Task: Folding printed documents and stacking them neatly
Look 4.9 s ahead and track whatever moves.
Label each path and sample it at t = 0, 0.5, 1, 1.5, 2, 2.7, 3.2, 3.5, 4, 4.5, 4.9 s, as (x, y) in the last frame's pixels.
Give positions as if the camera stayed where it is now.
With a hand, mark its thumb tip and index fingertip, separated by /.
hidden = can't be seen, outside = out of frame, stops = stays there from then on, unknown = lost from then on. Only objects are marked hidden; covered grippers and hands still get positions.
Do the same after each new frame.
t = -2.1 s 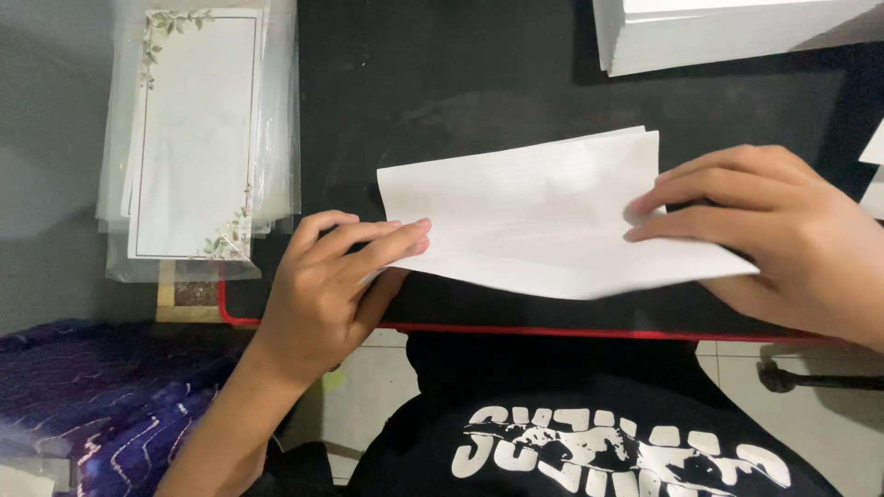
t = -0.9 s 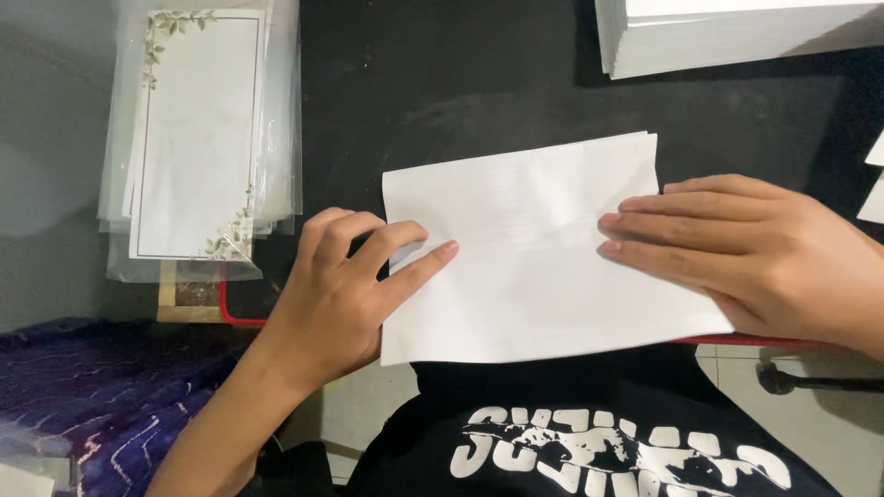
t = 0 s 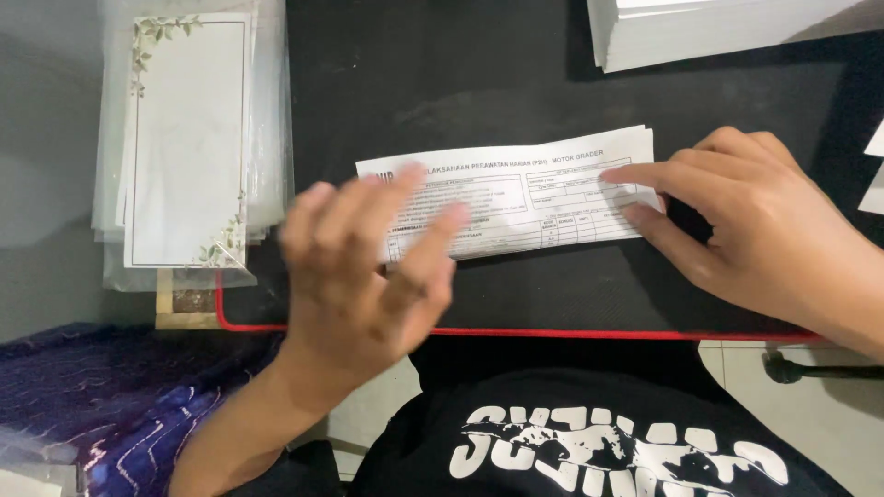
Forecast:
white printed motor grader form: (511, 193) (517, 189) (519, 188) (519, 192) (513, 196) (514, 201) (533, 204) (547, 311) (519, 337) (518, 331) (507, 327)
left hand: (449, 253)/(443, 213) (493, 251)/(553, 227) (486, 247)/(551, 221) (480, 245)/(551, 221) (490, 253)/(540, 213) (470, 244)/(482, 235) (475, 218)/(481, 221) (534, 301)/(498, 289) (466, 316)/(448, 319) (395, 318)/(373, 320) (371, 309)/(364, 310)
right hand: (635, 222)/(612, 181) (616, 243)/(607, 204) (619, 237)/(613, 207) (628, 240)/(618, 206) (574, 309)/(546, 214) (631, 258)/(602, 185) (636, 210)/(624, 196) (596, 310)/(571, 269) (622, 295)/(657, 286) (618, 272)/(682, 273) (619, 267)/(680, 269)

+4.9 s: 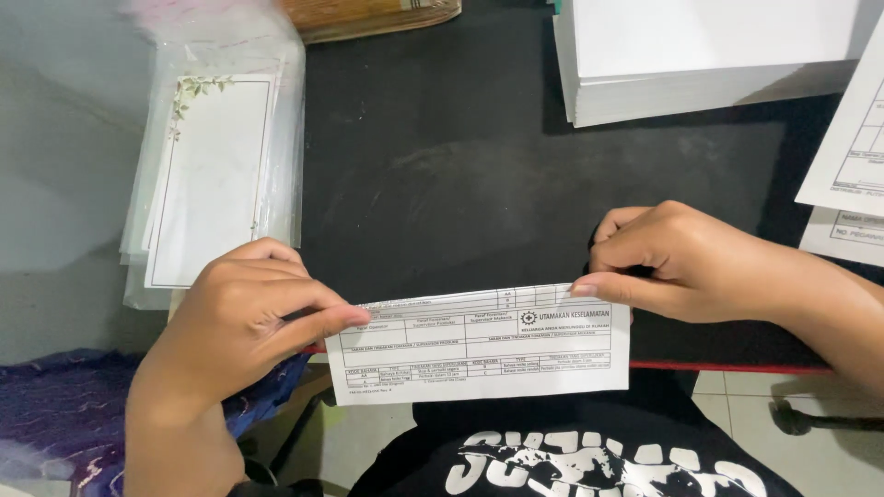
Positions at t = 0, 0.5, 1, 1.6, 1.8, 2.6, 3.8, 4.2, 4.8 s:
white printed motor grader form: (481, 345) (495, 344) (499, 312) (489, 308) (488, 313) (487, 289) hidden outside (477, 68)
left hand: (360, 324)/(354, 326) (353, 332)/(351, 329) (346, 303)/(345, 305) (325, 302)/(332, 304) (322, 305)/(331, 313) (323, 291)/(326, 305) unknown
right hand: (583, 295)/(640, 298) (587, 289)/(653, 292) (595, 266)/(597, 276) (597, 260)/(595, 277) (599, 266)/(592, 288) (608, 228)/(589, 248) (589, 250)/(553, 267) (586, 278)/(562, 281) (577, 285)/(552, 286)

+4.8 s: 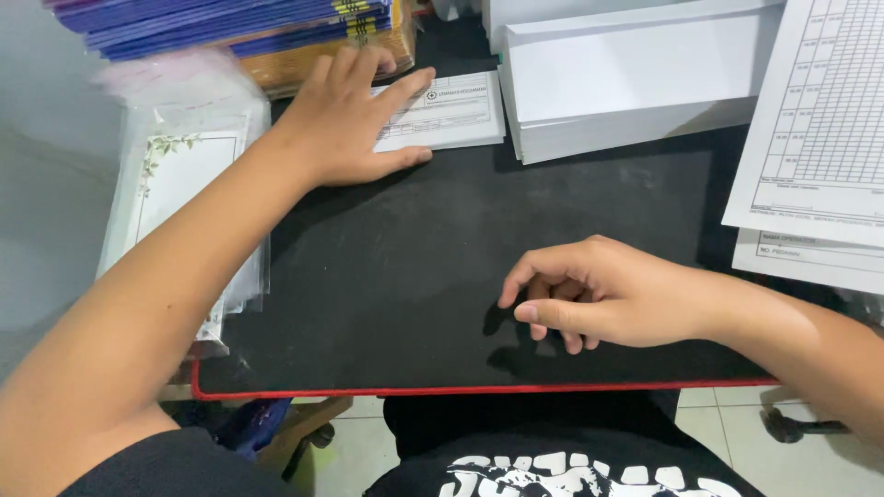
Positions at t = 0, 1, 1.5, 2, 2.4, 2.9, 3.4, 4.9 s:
white printed motor grader form: (421, 116) (383, 109) stops
white printed form with grid and checklist: (818, 121) (818, 121) outside outside (547, 218) (445, 272) (482, 282) (507, 292)
left hand: (423, 152)/(426, 71) (721, 128)/(867, 125) outside outside (402, 343)/(436, 301) (329, 338)/(332, 269) (384, 307)/(397, 261) (416, 339)/(425, 280)
right hand: (525, 311)/(505, 313) (534, 325)/(527, 327) (544, 331)/(531, 331) (548, 330)/(538, 329) (591, 337)/(566, 263) (570, 306)/(541, 248) (592, 313)/(570, 261) (617, 326)/(596, 280)

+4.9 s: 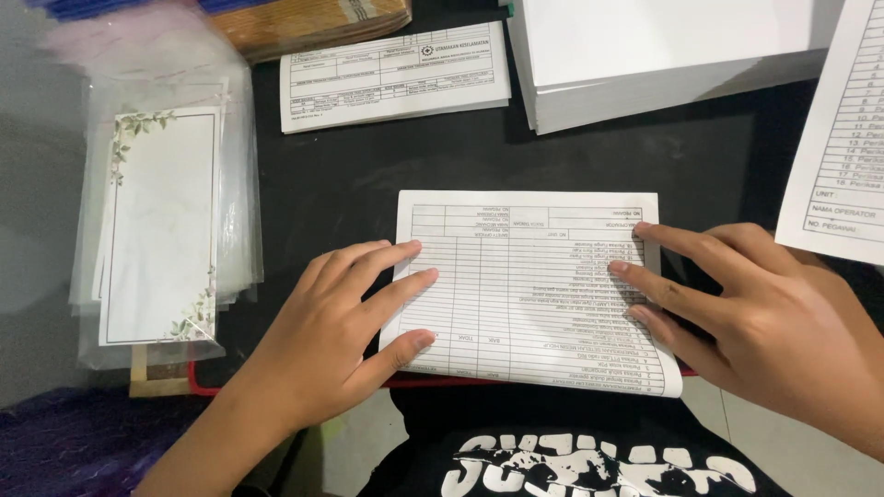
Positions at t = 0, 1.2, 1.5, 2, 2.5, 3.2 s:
left hand: (427, 339)/(433, 273) (427, 324)/(429, 277) (425, 330)/(427, 276) (566, 418)/(581, 370) (501, 402)/(505, 376) (385, 357)/(398, 355)
right hand: (642, 318)/(620, 269) (548, 422)/(483, 376) (590, 408)/(528, 365) (602, 405)/(572, 360) (604, 411)/(562, 366) (666, 390)/(613, 353)

